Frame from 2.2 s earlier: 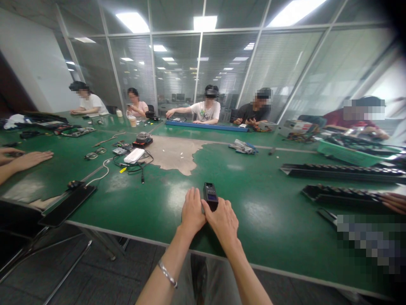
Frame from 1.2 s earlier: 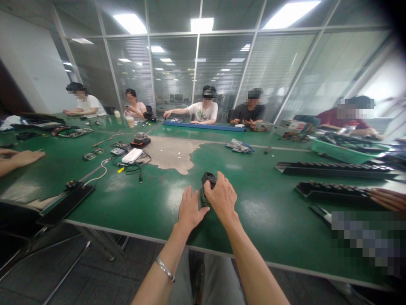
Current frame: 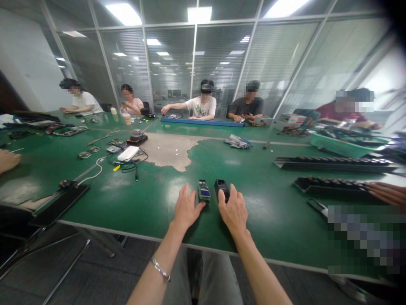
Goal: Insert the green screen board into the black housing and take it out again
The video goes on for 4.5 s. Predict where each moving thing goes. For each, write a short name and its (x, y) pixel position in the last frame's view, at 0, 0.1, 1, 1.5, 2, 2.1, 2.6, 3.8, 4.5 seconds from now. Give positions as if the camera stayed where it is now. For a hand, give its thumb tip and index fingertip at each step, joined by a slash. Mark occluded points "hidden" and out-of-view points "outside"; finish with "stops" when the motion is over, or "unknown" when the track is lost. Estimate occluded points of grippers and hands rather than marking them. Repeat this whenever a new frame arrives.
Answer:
black plastic housing: (222, 191) (222, 191) (208, 184) (202, 188) (203, 192) (203, 192) (203, 192) (224, 193) (225, 193)
left hand: (204, 203)/(197, 194) (204, 203)/(197, 195) (201, 205)/(196, 193) (198, 204)/(191, 185) (193, 202)/(191, 185) (193, 202)/(191, 185) (199, 204)/(191, 185) (203, 205)/(195, 191) (202, 205)/(195, 192)
right hand: (223, 192)/(233, 185) (220, 194)/(232, 185) (208, 187)/(218, 174) (201, 192)/(211, 178) (198, 199)/(214, 185) (198, 200)/(215, 186) (200, 194)/(214, 180) (223, 196)/(238, 184) (226, 198)/(239, 186)

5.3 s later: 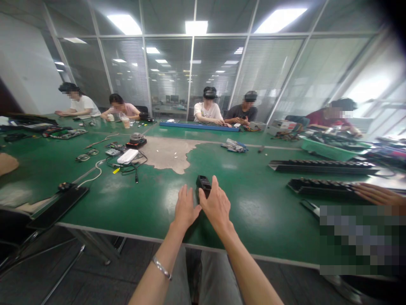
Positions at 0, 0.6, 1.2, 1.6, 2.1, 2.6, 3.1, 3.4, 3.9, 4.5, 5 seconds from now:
black plastic housing: (204, 186) (203, 191) (203, 191) (216, 181) (221, 192) (221, 193) (210, 183) (205, 185) (204, 187) (203, 191) (203, 191)
left hand: (198, 204)/(193, 190) (197, 201)/(190, 184) (199, 205)/(193, 190) (202, 206)/(194, 190) (202, 204)/(198, 195) (201, 204)/(200, 195) (200, 204)/(200, 196) (199, 204)/(199, 196) (190, 202)/(190, 186) (192, 199)/(190, 186) (197, 203)/(192, 186)
right hand: (203, 189)/(215, 176) (201, 198)/(213, 184) (201, 193)/(212, 180) (218, 184)/(230, 174) (221, 195)/(234, 185) (219, 197)/(231, 186) (211, 185)/(222, 175) (205, 187)/(217, 176) (202, 189)/(213, 176) (201, 195)/(211, 183) (199, 194)/(207, 192)

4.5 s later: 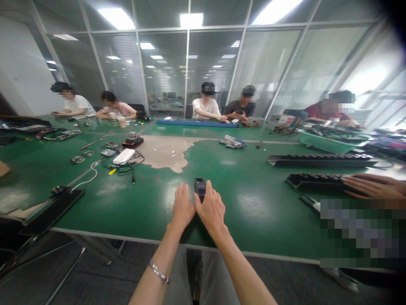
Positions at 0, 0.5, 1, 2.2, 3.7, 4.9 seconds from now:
black plastic housing: (200, 190) (201, 190) (207, 182) (217, 191) (204, 183) (202, 189)
left hand: (190, 198)/(188, 185) (195, 202)/(190, 185) (201, 205)/(193, 191) (201, 201)/(197, 193) (198, 203)/(196, 193) (198, 204)/(189, 184)
right hand: (198, 194)/(209, 181) (197, 193)/(205, 191) (207, 185)/(212, 183) (214, 196)/(222, 194) (203, 187)/(210, 178) (197, 194)/(212, 182)

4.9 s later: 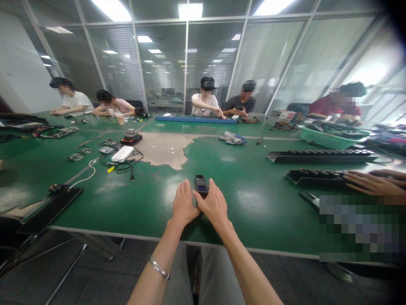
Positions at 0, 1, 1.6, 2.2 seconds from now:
black plastic housing: (201, 186) (219, 182) (219, 187) (218, 184)
left hand: (197, 201)/(188, 181) (201, 199)/(193, 187) (200, 197)/(196, 189) (199, 197)/(196, 190)
right hand: (196, 192)/(211, 179) (220, 184)/(233, 174) (216, 192)/(230, 180) (219, 186)/(228, 177)

